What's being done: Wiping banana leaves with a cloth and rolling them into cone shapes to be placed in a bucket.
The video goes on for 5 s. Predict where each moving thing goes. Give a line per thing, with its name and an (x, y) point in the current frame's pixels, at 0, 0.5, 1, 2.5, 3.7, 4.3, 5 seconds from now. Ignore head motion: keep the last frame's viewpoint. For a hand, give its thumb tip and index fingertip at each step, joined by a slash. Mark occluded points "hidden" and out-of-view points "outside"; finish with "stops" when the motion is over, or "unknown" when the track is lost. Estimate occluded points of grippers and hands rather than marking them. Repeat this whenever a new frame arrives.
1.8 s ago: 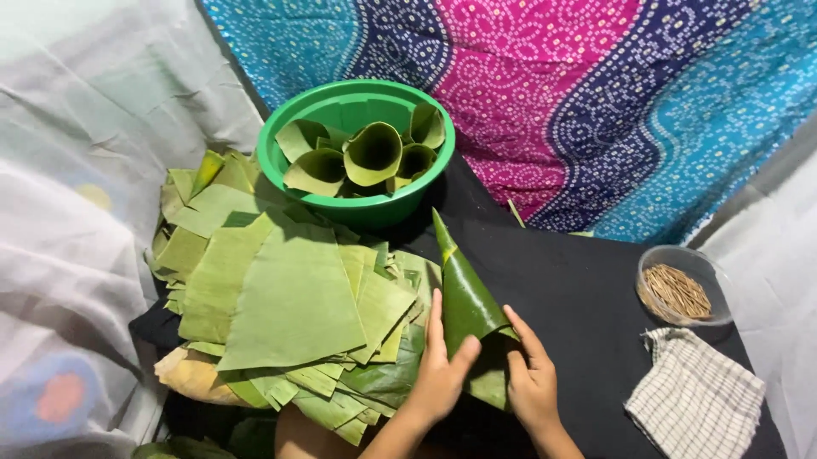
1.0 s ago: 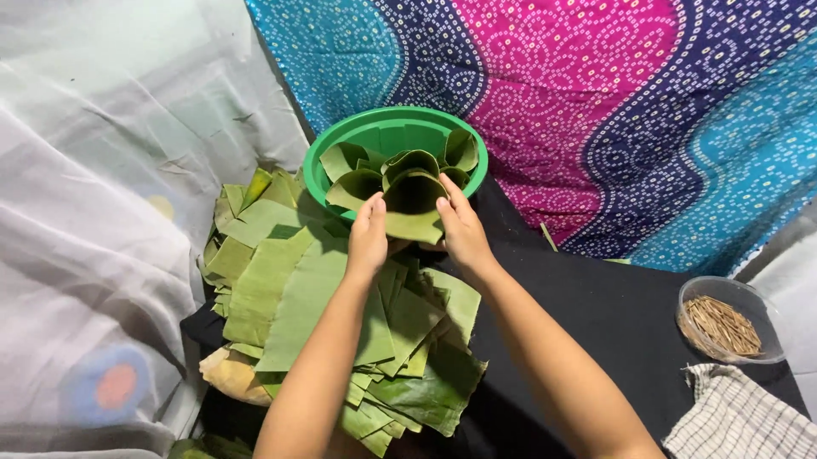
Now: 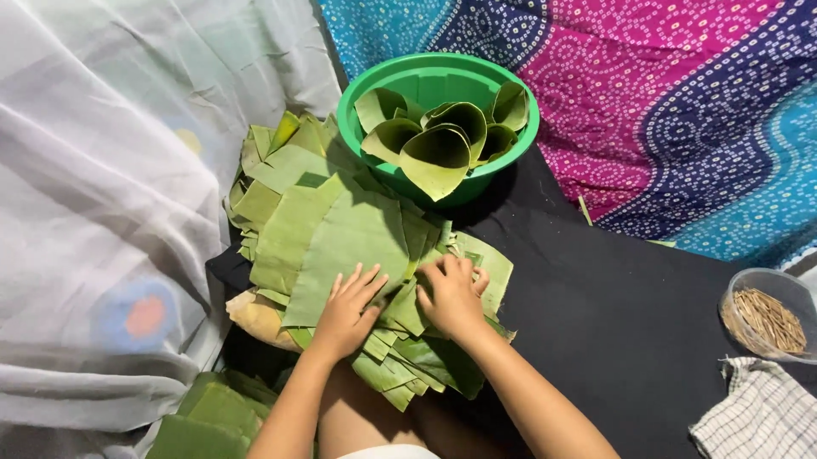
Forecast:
square banana leaf piece: (408, 306) (395, 304) (402, 299) (595, 380) (574, 381) (601, 396) (603, 382)
white checkered cloth: (758, 413) (758, 413) (758, 413) (792, 436) (690, 387) (603, 368) outside
left hand: (376, 307)/(389, 277) (352, 293)/(359, 285) (365, 298)/(382, 280) (541, 389)/(533, 381) (544, 445)/(519, 341) (540, 446)/(516, 346) (548, 437)/(551, 428)
right hand: (419, 289)/(422, 274) (403, 287)/(414, 272) (399, 296)/(391, 288) (707, 419)/(753, 412) (648, 360)/(649, 332) (551, 361)/(562, 326) outside/(674, 415)

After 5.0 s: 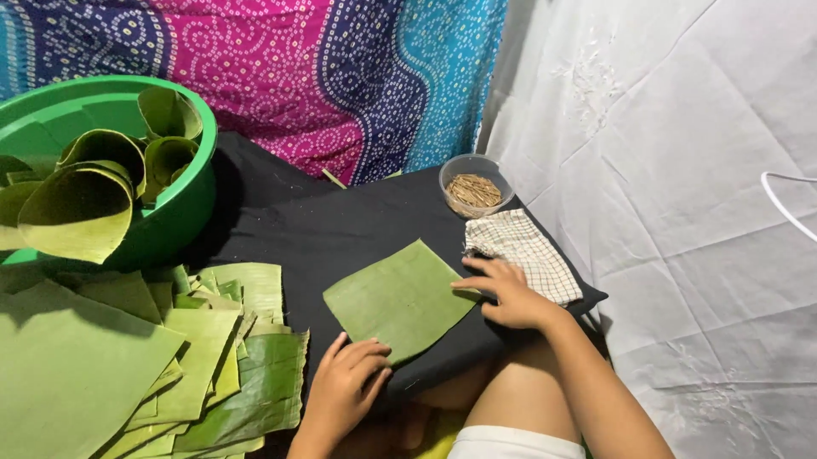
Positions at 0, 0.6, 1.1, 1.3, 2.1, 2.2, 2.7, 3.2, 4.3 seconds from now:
square banana leaf piece: (401, 301) (409, 299) (407, 313) (399, 318) (399, 327) (400, 314) (410, 312) (412, 310) (413, 303)
white checkered cloth: (522, 256) (522, 256) (517, 254) (437, 287) (427, 283) (394, 313) (493, 257) (525, 249) (525, 249)
left hand: (387, 374)/(384, 366) (341, 300)/(336, 274) (385, 374)/(342, 313) (390, 375)/(345, 311) (393, 372)/(349, 314) (383, 369)/(348, 335) (388, 374)/(348, 315) (407, 398)/(401, 355) (413, 292)/(408, 285)
right hand: (494, 309)/(457, 288) (450, 249)/(452, 239) (510, 242)/(512, 231) (424, 282)/(440, 262) (402, 283)/(401, 256) (363, 322)/(358, 293) (465, 254)/(458, 235) (487, 307)/(456, 283) (451, 299)/(448, 296)

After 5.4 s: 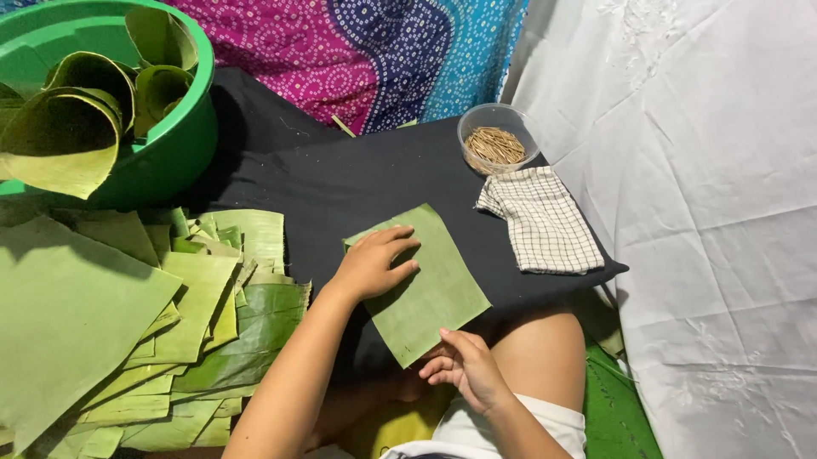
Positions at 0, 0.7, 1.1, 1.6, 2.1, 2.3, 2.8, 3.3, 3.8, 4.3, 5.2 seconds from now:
square banana leaf piece: (419, 283) (417, 284) (419, 280) (418, 284) (417, 282) (417, 283) (417, 281) (415, 283) (418, 259) (407, 292) (396, 295)
left hand: (411, 266)/(413, 244) (415, 270)/(414, 242) (413, 269)/(413, 241) (413, 268)/(413, 241) (413, 267)/(411, 241) (413, 268)/(411, 240) (413, 267)/(411, 240) (411, 267)/(408, 240) (366, 245)/(354, 189) (354, 308)/(369, 281) (362, 324)/(372, 285)
right hand: (446, 332)/(435, 348) (446, 345)/(440, 356) (446, 357)/(436, 357) (431, 370)/(435, 386) (415, 368)/(408, 372) (423, 377)/(408, 373) (413, 365)/(411, 367) (411, 379)/(412, 367) (464, 311)/(457, 300) (497, 246)/(482, 256) (455, 249)/(446, 251)

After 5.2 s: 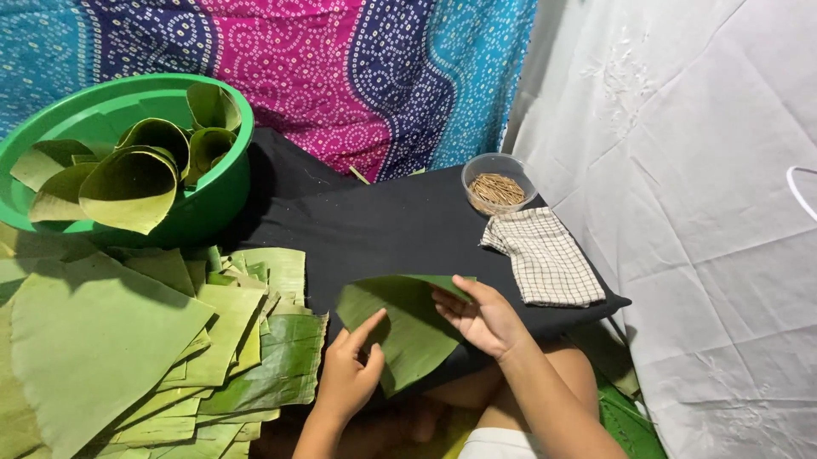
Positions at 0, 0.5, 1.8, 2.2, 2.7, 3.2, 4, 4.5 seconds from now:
square banana leaf piece: (406, 325) (414, 332) (422, 355) (423, 356) (393, 323) (396, 321) (418, 321) (422, 322)
left hand: (375, 352)/(384, 315) (375, 337)/(383, 318) (396, 339)/(418, 405) (401, 340)/(432, 362) (382, 333)/(409, 346) (413, 409)/(417, 349) (404, 413)/(412, 356) (401, 406)/(423, 370)
right hand: (460, 282)/(452, 283) (421, 346)/(435, 359) (437, 353)/(434, 350) (438, 361)/(434, 342) (405, 406)/(390, 345) (411, 398)/(399, 341) (433, 279)/(419, 294) (420, 271)/(431, 290)

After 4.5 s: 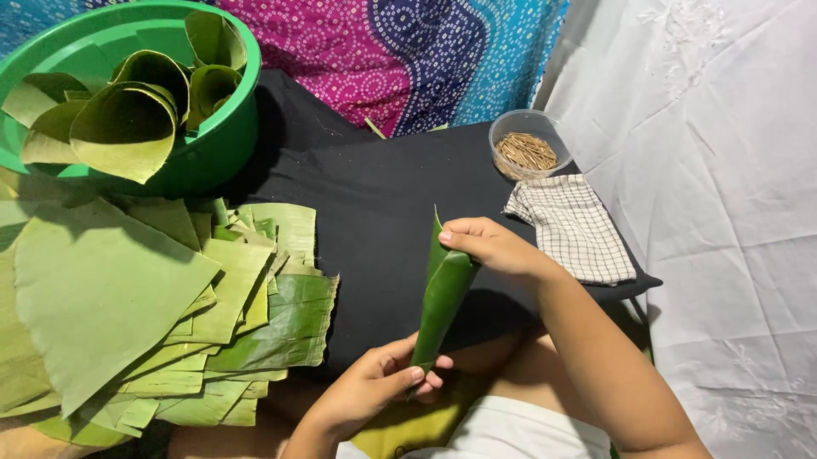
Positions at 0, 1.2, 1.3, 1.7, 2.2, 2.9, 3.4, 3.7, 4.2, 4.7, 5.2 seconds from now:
square banana leaf piece: (444, 291) (453, 150) (457, 153) (452, 153) (445, 143) (445, 149) (443, 147) (444, 147) (443, 147) (442, 145) (428, 137)
small wooden pin: hidden hidden hidden hidden hidden hidden hidden hidden hidden (501, 151) (459, 169)
left hand: (417, 374)/(441, 340) (469, 195)/(465, 188) (472, 198)/(477, 194) (466, 201)/(468, 196) (462, 192)/(463, 183) (462, 195)/(463, 186) (461, 192)/(462, 186) (461, 192)/(461, 185) (460, 193)/(462, 186) (459, 191)/(459, 182) (452, 185)/(451, 175)
right hand: (446, 237)/(456, 258) (519, 168)/(514, 166) (506, 183)/(506, 179) (507, 182)/(505, 179) (519, 167)/(516, 156) (507, 175)/(510, 178) (526, 166)/(524, 169) (521, 165)/(519, 169) (509, 175)/(510, 171) (507, 152)/(508, 151) (470, 169)/(472, 163)

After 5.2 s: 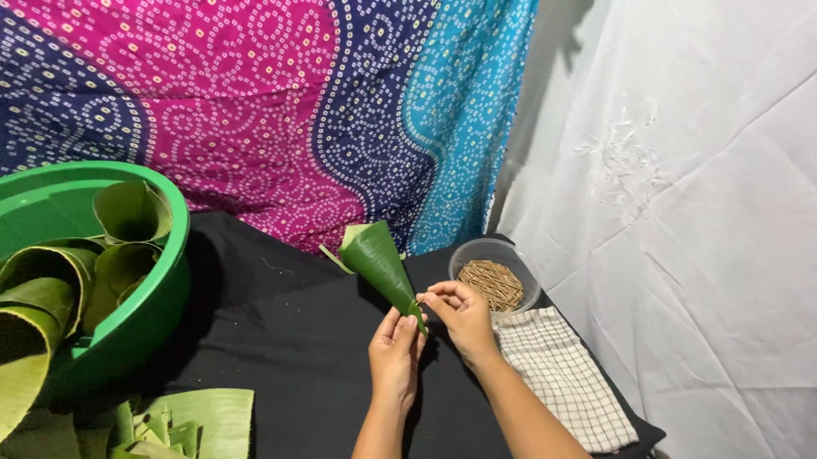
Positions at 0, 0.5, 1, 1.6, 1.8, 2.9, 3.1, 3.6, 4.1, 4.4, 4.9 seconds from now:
square banana leaf piece: (382, 265) (381, 262) (381, 257) (382, 259) (378, 257) (422, 262) (428, 263) (432, 264) (440, 268) (424, 277) (410, 288)
left hand: (411, 320)/(411, 303) (411, 317)/(409, 298) (411, 316)/(410, 295) (407, 316)/(413, 301) (407, 316)/(413, 302) (413, 319)/(411, 300) (414, 319)/(413, 300) (415, 319)/(413, 297) (382, 310)/(397, 301) (364, 313)/(365, 287) (343, 306)/(348, 290)
right hand: (430, 301)/(431, 293) (430, 303)/(433, 295) (433, 301)/(434, 294) (430, 306)/(426, 303) (428, 307)/(425, 304) (434, 305)/(431, 303) (433, 304)/(432, 303) (429, 311)/(428, 308) (466, 286)/(501, 249) (456, 292)/(484, 263) (449, 302)/(464, 277)

